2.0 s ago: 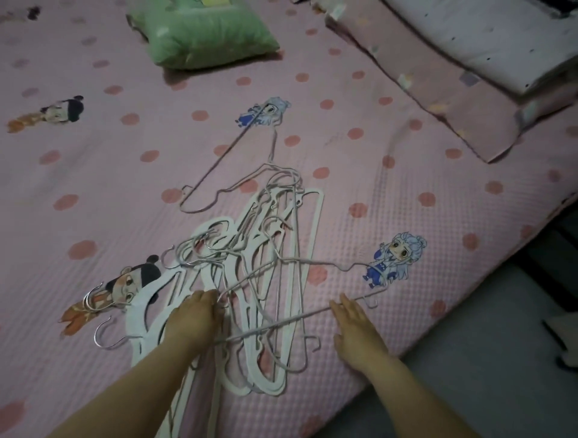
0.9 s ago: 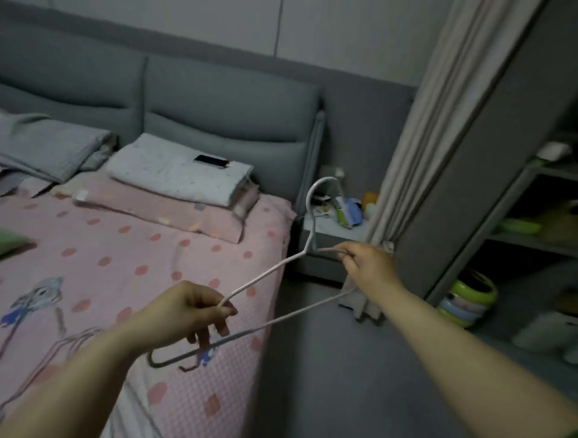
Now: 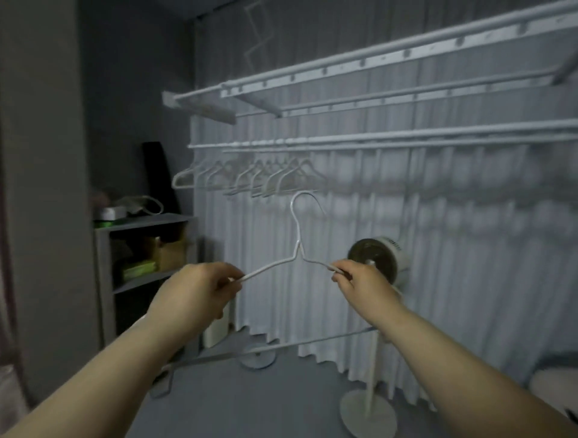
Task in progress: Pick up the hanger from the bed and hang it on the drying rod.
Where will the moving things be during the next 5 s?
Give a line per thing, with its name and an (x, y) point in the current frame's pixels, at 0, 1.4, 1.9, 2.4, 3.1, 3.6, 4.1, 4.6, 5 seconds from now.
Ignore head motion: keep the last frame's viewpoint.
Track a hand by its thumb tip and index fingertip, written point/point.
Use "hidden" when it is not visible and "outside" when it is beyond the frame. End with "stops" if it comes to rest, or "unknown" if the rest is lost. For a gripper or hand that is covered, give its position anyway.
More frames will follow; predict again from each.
gray wire hanger: (284, 303) (317, 174) (317, 181) (319, 179) hidden hidden hidden hidden hidden
left hand: (240, 279)/(247, 280) (304, 161)/(302, 162) (304, 171)/(302, 171) (309, 170)/(303, 164) (213, 248)/(200, 240) unknown
right hand: (333, 272)/(326, 269) (371, 144)/(364, 130) (368, 144)/(362, 131) (362, 152)/(358, 138) (247, 198)/(242, 199) outside unknown

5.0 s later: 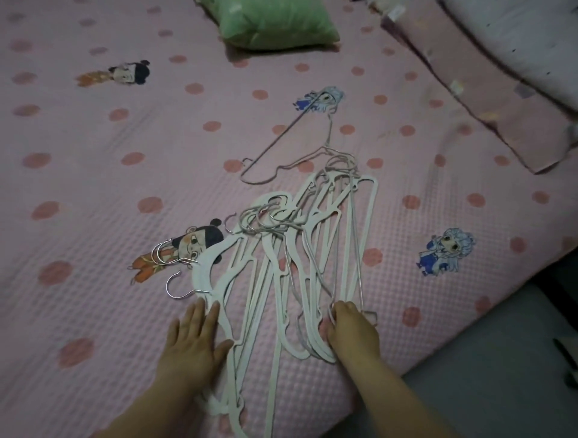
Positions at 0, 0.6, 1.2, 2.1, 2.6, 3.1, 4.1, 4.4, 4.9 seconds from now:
gray wire hanger: (341, 248) (361, 252) (387, 239) (301, 266) (258, 235) (263, 221) (442, 142) hidden hidden
left hand: (225, 339)/(191, 301) (237, 321)/(222, 298) (403, 238)/(408, 242) (302, 251)/(309, 244) (233, 213)/(241, 214) (230, 202)/(247, 199) (482, 8)/outside unknown
right hand: (330, 314)/(332, 309) (376, 307)/(368, 297) (460, 315)/(442, 302) (404, 332)/(393, 326) (363, 238)/(354, 223) (355, 205)/(344, 204) outside unknown

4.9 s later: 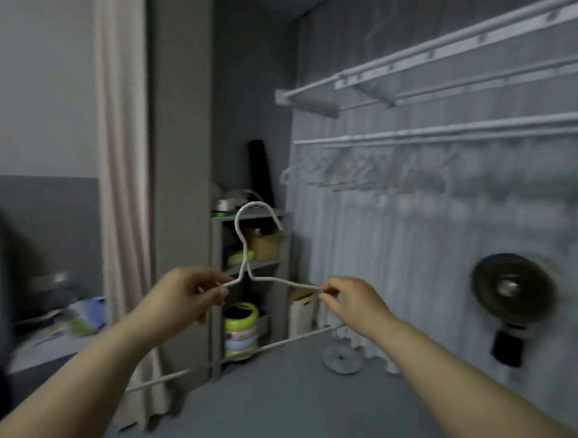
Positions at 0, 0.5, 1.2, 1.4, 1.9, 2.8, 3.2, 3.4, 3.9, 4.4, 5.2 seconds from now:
gray wire hanger: (244, 316) (482, 273) (495, 180) (487, 175) (487, 167) (487, 178) (500, 174) (500, 174) hidden hidden hidden
left hand: (223, 286)/(234, 284) (474, 238)/(485, 242) (484, 155)/(487, 160) (471, 151)/(471, 157) (469, 145)/(469, 149) (472, 158)/(467, 162) (484, 147)/(477, 144) (456, 175)/(455, 173) (275, 340)/(289, 358) unknown
right hand: (317, 290)/(316, 291) (564, 263)/(554, 262) outside (577, 134)/(573, 111) (576, 126)/(575, 111) (576, 129)/(574, 109) (554, 144)/(543, 138) (507, 161)/(497, 156) (367, 243)/(354, 241) outside unknown

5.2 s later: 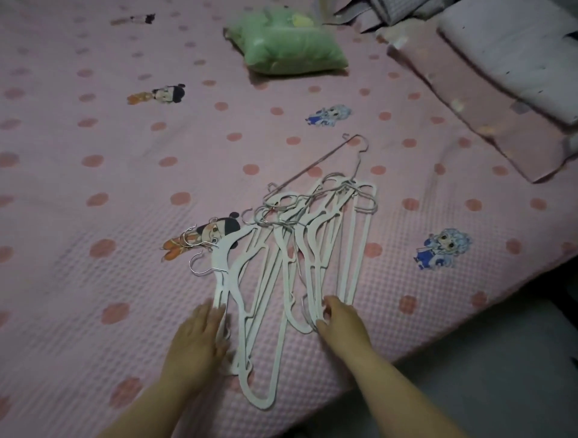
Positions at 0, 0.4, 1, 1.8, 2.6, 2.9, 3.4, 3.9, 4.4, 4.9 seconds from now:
white plastic hanger with metal hook: (336, 256) (335, 252) (359, 255) (330, 261) (255, 219) (264, 206) (320, 202) hidden hidden hidden
left hand: (236, 328)/(215, 295) (238, 331)/(224, 290) (233, 311)/(232, 286) (321, 285)/(328, 286) (222, 221)/(232, 226) (234, 208)/(245, 214) (276, 173)/(284, 184) unknown
right hand: (315, 316)/(320, 299) (320, 311)/(324, 298) (372, 299)/(372, 298) (326, 331)/(338, 306) (363, 227)/(349, 212) (365, 227)/(354, 216) (448, 192)/(456, 156) unknown

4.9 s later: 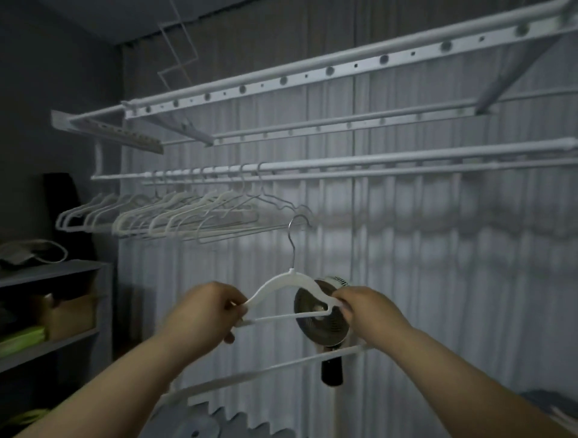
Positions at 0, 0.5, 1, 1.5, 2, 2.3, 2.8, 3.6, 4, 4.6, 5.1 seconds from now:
white plastic hanger with metal hook: (289, 321) (279, 210) (284, 205) (281, 212) (281, 214) (271, 217) stops
left hand: (248, 301)/(252, 311) (258, 199)/(261, 203) (266, 195)/(268, 201) (266, 203)/(266, 208) (270, 199)/(264, 206) (251, 197)/(246, 193) outside unknown
right hand: (335, 298)/(325, 292) (332, 183)/(325, 170) (334, 171)/(328, 153) (331, 173)/(325, 154) (328, 174)/(325, 155) (294, 191)/(289, 185) (149, 290)/(142, 290) unknown

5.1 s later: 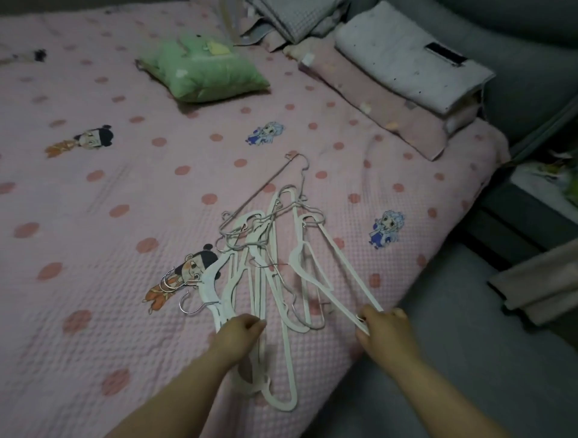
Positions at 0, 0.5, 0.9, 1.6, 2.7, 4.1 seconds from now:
white plastic hanger with metal hook: (330, 271) (326, 295) (352, 249) hidden hidden hidden
left hand: (264, 318)/(263, 323) (331, 312)/(341, 317) (337, 278)/(347, 286) unknown
right hand: (356, 336)/(366, 350) (359, 357)/(362, 350) (431, 376)/(411, 366) unknown

